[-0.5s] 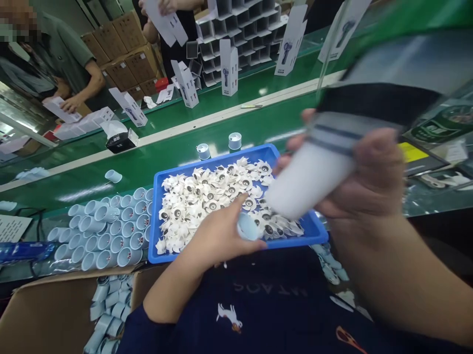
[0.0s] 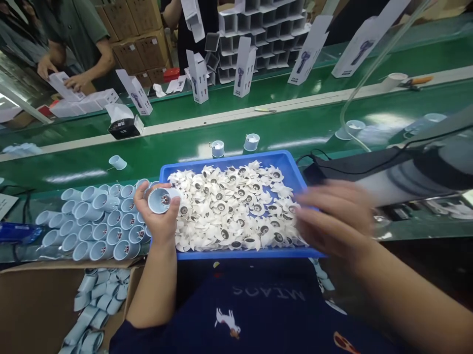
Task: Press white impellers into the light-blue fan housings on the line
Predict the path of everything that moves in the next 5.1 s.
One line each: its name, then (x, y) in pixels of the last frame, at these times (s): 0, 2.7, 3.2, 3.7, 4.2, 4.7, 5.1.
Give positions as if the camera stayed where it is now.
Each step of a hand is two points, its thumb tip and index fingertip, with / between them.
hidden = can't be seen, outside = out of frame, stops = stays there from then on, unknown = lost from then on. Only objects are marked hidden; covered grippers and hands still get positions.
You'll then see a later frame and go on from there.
white dispenser bottle with green lid and black tape: (421, 172) hidden hidden (439, 188) (370, 136) (386, 129) (391, 146)
light-blue fan housing: (159, 201) (235, 150) stops
light-blue fan housing: (117, 162) hidden (133, 143) (196, 221) (299, 262) (297, 262) (175, 204)
left hand: (181, 196)/(148, 184) (155, 142)/(150, 133) (127, 126)/(124, 129) (210, 250)/(204, 205) (330, 280)/(285, 246) (303, 285)/(287, 226) (194, 205)/(175, 189)

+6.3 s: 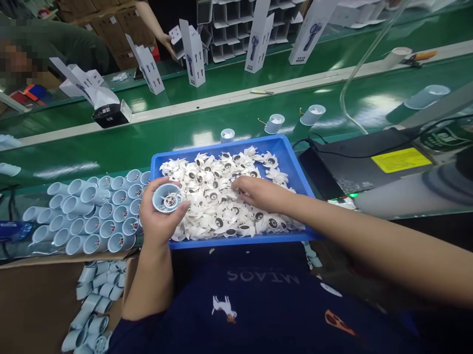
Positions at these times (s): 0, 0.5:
left hand: (189, 202)/(166, 181) (193, 204)/(157, 180)

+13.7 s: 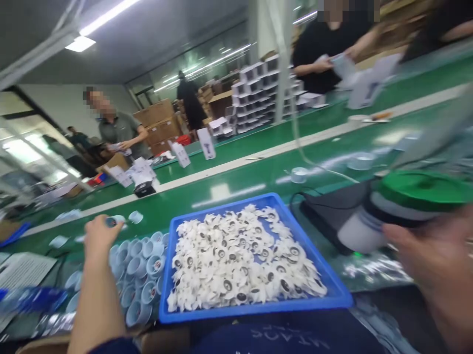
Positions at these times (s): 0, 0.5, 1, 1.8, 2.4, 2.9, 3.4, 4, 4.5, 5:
white dispenser bottle with green lid and black tape: hidden (438, 194) (299, 208) (349, 212) (349, 212) (349, 212) (349, 212) (349, 212) hidden hidden
light-blue fan housing: (116, 222) (267, 257) (277, 277) (207, 259) (207, 263) (230, 264) (233, 264) (209, 199) (224, 201) (224, 201)
light-blue fan housing: (136, 217) (136, 217) (136, 217) (136, 217) (136, 217) (136, 217) (136, 217) (136, 217) (153, 204) (171, 190)
left hand: (126, 225)/(114, 222) (263, 277)/(257, 243) (300, 294)/(279, 276) (215, 272)/(202, 246) (220, 276)/(207, 250) (237, 279)/(228, 247) (239, 276)/(238, 251) (214, 212)/(209, 196) unknown

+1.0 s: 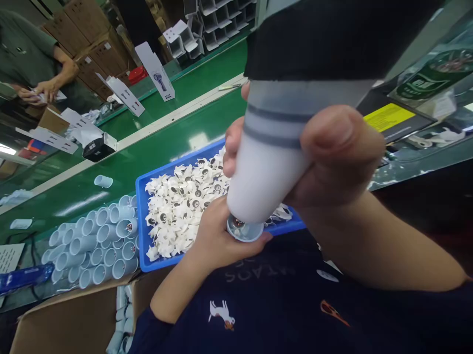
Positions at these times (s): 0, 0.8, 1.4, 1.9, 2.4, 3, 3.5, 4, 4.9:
light-blue fan housing: (245, 227) (160, 227) (162, 230) (191, 223) (193, 224) (162, 149) (182, 147) stops
light-blue fan housing: (103, 181) (103, 181) (103, 181) (103, 181) (103, 181) (103, 181) (110, 166) (118, 147) (231, 238)
left hand: (268, 231)/(248, 219) (184, 227)/(167, 206) (190, 230)/(174, 208) (207, 228)/(196, 201) (210, 225)/(204, 204) (179, 165)/(171, 147) unknown

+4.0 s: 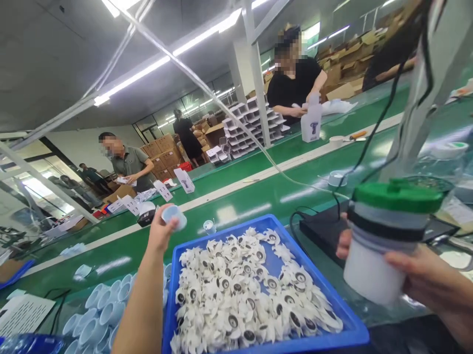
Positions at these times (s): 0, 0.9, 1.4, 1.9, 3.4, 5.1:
white dispenser bottle with green lid and black tape: hidden (267, 239) (297, 222) (341, 240) (341, 240) hidden
light-blue fan housing: (173, 217) (268, 340) (252, 326) (185, 292) (243, 307) (203, 232)
left hand: (183, 220)/(177, 214) (297, 347)/(271, 312) (269, 353)/(250, 291) (200, 292)/(185, 269) (250, 319)/(239, 277) (208, 231)/(203, 222)

